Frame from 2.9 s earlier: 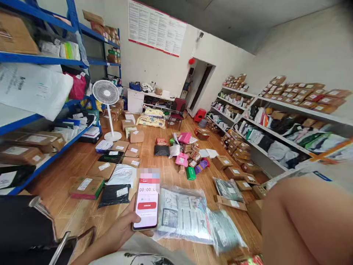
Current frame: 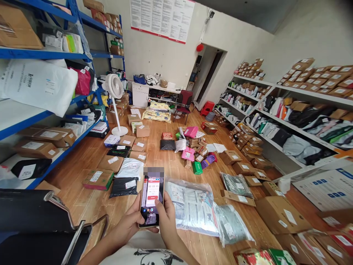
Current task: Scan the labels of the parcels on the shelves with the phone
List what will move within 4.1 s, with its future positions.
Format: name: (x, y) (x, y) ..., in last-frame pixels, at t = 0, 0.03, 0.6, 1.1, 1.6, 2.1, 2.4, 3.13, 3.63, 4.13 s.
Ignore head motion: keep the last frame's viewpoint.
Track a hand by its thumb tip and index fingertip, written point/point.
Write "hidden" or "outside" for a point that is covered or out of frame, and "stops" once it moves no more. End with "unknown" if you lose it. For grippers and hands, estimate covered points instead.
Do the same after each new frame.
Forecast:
smartphone: (151, 199) (151, 199) (152, 197) (150, 198) (151, 199) (153, 201) (147, 202) (142, 186) (163, 157) (176, 146)
left hand: (142, 221)/(144, 188) (142, 221)/(144, 188) (145, 224)/(144, 186) (141, 221)/(142, 188) (142, 222)/(140, 189) (143, 224)/(145, 190) (139, 220)/(137, 192) (132, 195)/(138, 177) (158, 158)/(159, 152) (173, 145)/(175, 144)
right hand: (156, 197)/(153, 195) (156, 198)/(153, 195) (158, 198)/(153, 191) (156, 198)/(154, 191) (153, 198)/(153, 193) (154, 193)/(156, 187) (152, 195)/(150, 188) (144, 181)/(147, 173) (169, 158)/(164, 153) (181, 150)/(177, 144)

